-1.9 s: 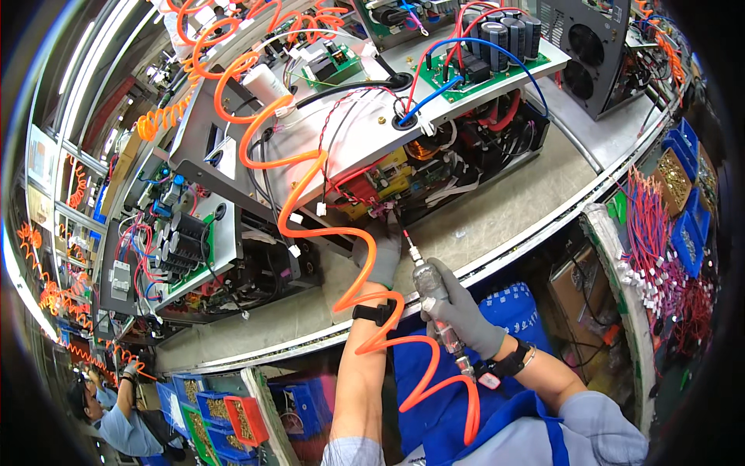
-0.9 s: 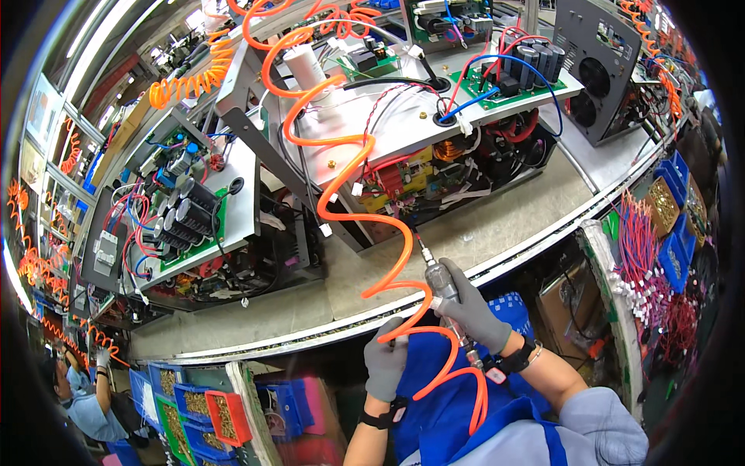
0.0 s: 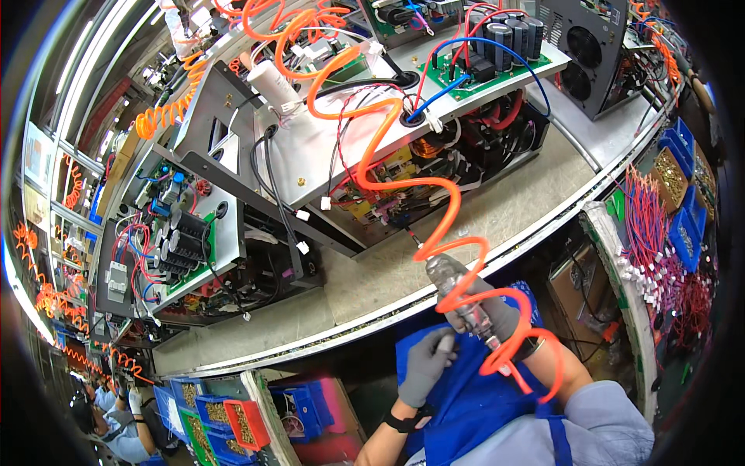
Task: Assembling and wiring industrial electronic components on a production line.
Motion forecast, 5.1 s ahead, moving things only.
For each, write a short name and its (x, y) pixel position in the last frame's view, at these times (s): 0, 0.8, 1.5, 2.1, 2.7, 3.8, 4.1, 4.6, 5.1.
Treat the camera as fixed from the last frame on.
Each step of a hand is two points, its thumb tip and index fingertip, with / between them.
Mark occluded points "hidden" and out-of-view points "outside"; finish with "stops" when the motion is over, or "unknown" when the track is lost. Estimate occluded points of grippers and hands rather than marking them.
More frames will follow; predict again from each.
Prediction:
pneumatic screwdriver: (455, 292) (444, 298) (439, 297) (456, 301) (393, 265) stops
orange coiled air hose: (390, 185) (326, 232) (322, 231) (320, 225) (317, 194) stops
white-sleeved black cable bundle: (454, 190) (454, 190) (454, 190) (454, 190) (454, 190) (437, 200) (432, 203) (433, 205) (452, 196)
left hand: (449, 338)/(452, 332) (461, 347)/(464, 350) (461, 351)/(467, 354) (427, 359)/(438, 346) (320, 319)/(338, 307) (427, 225)/(417, 203) (423, 213)/(416, 201) (428, 208)/(419, 204) (438, 223)/(422, 194)
right hand: (462, 281)/(439, 280) (433, 306)/(435, 266) (427, 305)/(435, 266) (450, 301)/(480, 268) (476, 230)/(481, 196) (427, 204)/(444, 194) (426, 204)/(436, 193) (428, 200)/(443, 191) (466, 201)/(476, 197)

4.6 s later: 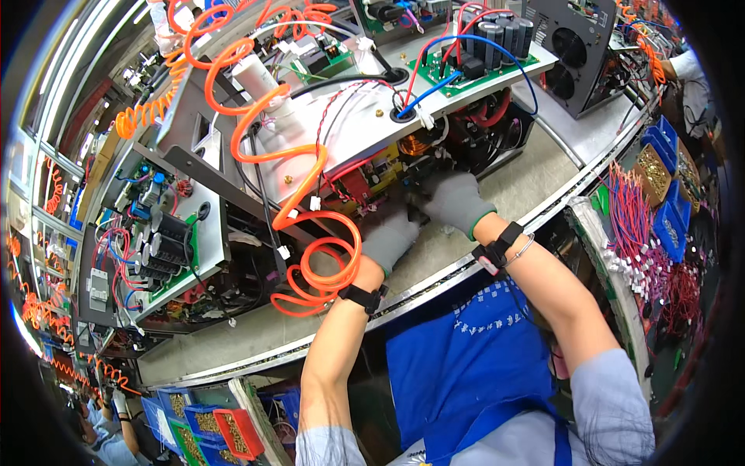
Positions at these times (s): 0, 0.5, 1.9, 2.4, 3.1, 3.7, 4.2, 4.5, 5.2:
pneumatic screwdriver: (381, 264) (381, 264) (381, 264) (381, 264) (381, 264) (381, 264) (381, 264) (383, 263) (438, 280)
orange coiled air hose: (303, 193) (303, 193) (303, 193) (303, 193) (303, 193) (303, 193) (303, 193) (309, 188) (318, 209)
white-sleeved black cable bundle: (419, 203) (438, 194) (441, 182) stops
left hand: (414, 206)/(404, 202) (424, 221)/(407, 192) (418, 229)/(418, 226) (423, 240)/(417, 233) (436, 319)/(414, 296) (418, 332)/(402, 314) (355, 322)/(308, 311) (354, 307)/(335, 298) outside/(355, 462)
right hand: (414, 198)/(428, 189) (452, 199)/(461, 194) (464, 180)/(465, 174) (470, 177)/(466, 160) (466, 180)/(468, 170) (402, 212)/(399, 189) (412, 239)/(417, 208) (423, 289)/(427, 269) (430, 271)/(431, 274)

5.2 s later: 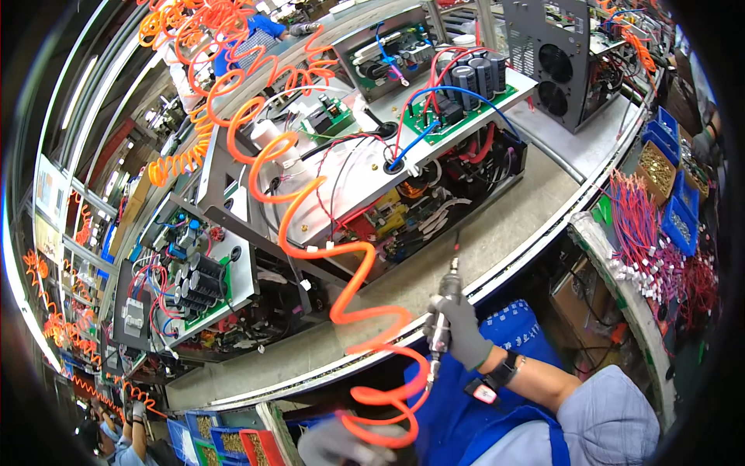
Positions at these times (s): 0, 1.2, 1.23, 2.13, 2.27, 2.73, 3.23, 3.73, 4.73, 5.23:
pneumatic screwdriver: (446, 306) (693, 269) (701, 258) hidden hidden hidden hidden hidden hidden hidden
orange coiled air hose: (332, 250) (458, 184) (493, 165) (424, 137) stops
long red and blue wires: (449, 89) (449, 89) (449, 89) (449, 89) (449, 89) (449, 89) (449, 89) (449, 89) (456, 134) (487, 199)
left hand: outside/(359, 464) (382, 241)/(341, 228) (382, 249)/(338, 237) (384, 323)/(366, 312) (360, 337)/(343, 325) (278, 280)/(251, 269) (256, 269)/(245, 255) (256, 269)/(247, 256) (261, 267)/(250, 254) (266, 289)/(246, 269)
right hand: (436, 299)/(439, 302) (708, 235)/(695, 234) (713, 232)/(702, 227) (547, 272)/(541, 246) (534, 219)/(535, 202) (532, 63)/(525, 55) (508, 66)/(504, 68) (498, 52)/(468, 42) (485, 177)/(497, 196) (506, 295)/(513, 306)

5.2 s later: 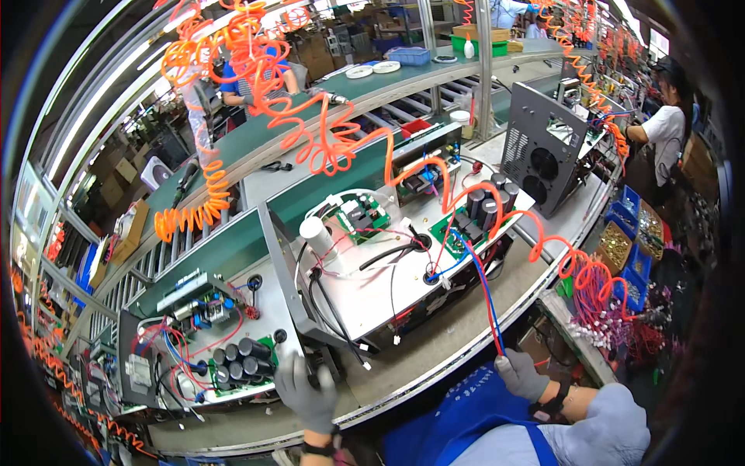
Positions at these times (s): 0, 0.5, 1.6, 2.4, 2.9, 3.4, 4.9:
pneumatic screwdriver: hidden hidden hidden hidden hidden (635, 332) (574, 238)
orange coiled air hose: (448, 192) (448, 192) (448, 192) (448, 192) (448, 192) (429, 278) (395, 277)
long red and blue wires: (487, 294) (451, 297) (434, 294) (467, 280) (473, 303) stops
left hand: (325, 371)/(307, 357) (435, 236)/(430, 231) (450, 183)/(449, 192) (541, 250)/(539, 250) (549, 224)/(554, 240) (442, 205)/(444, 203) (407, 220)/(412, 211)
right hand: (500, 361)/(501, 366) (483, 380)/(478, 367) (588, 240)/(587, 238) (616, 252)/(618, 250) (556, 258)/(553, 240) (653, 313)/(652, 317) (602, 241)/(568, 244)

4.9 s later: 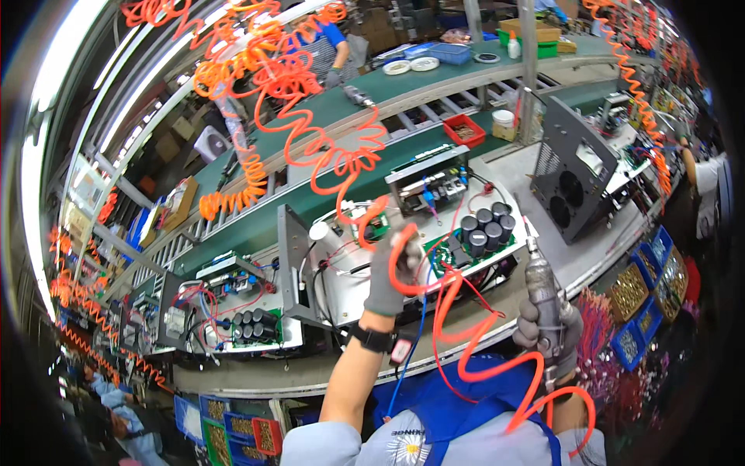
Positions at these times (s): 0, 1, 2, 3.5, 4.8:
pneumatic screwdriver: (542, 297) (513, 312) (536, 263) (507, 238) (582, 275)
orange coiled air hose: (402, 274) (378, 292) (383, 273) (371, 266) (379, 283)
short blue wire: (428, 198) (428, 198) (439, 184) (435, 179) (451, 176)
left hand: (396, 238)/(404, 230) (439, 232)/(452, 244) (459, 193)/(460, 196) (455, 180)/(452, 183) (439, 172)/(432, 178)
right hand: (571, 311)/(534, 301) (522, 341)/(504, 293) (548, 274)/(525, 243) (510, 242)/(501, 222) (587, 268)/(590, 251)

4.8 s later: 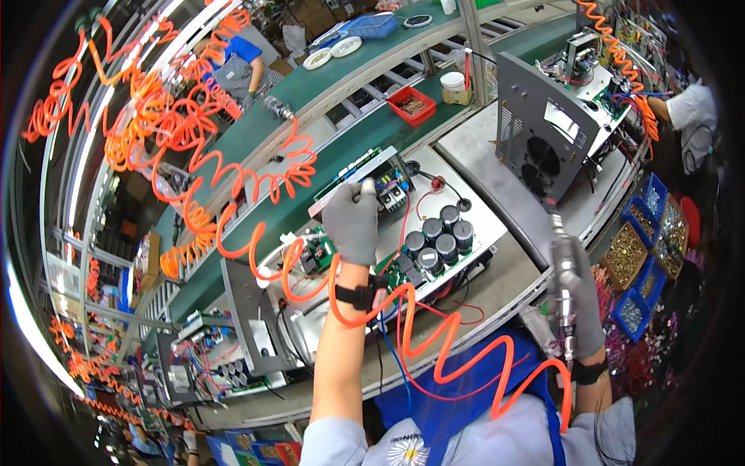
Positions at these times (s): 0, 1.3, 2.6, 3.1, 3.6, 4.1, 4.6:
pneumatic screwdriver: (565, 277) (604, 330) stops
orange coiled air hose: (343, 309) (393, 198) (375, 270) stops
long red and blue wires: (402, 355) (378, 357) (413, 348) (413, 348) (413, 348) (413, 348) (407, 345)
thin wire with white connector: hidden hidden (652, 348) (507, 414) (427, 400) (433, 408) (455, 397)
left hand: (370, 185)/(366, 192) (369, 361)/(390, 360) (453, 417)/(450, 409) (505, 410)/(511, 403) (419, 410)/(415, 398) (438, 412)/(441, 390) (436, 376)/(426, 353)
right hand: (569, 275)/(573, 242) (638, 290)/(628, 298) (648, 349)/(650, 351) (515, 424)/(517, 410) (454, 400)/(454, 392) (446, 413)/(443, 404) (464, 402)/(460, 395)

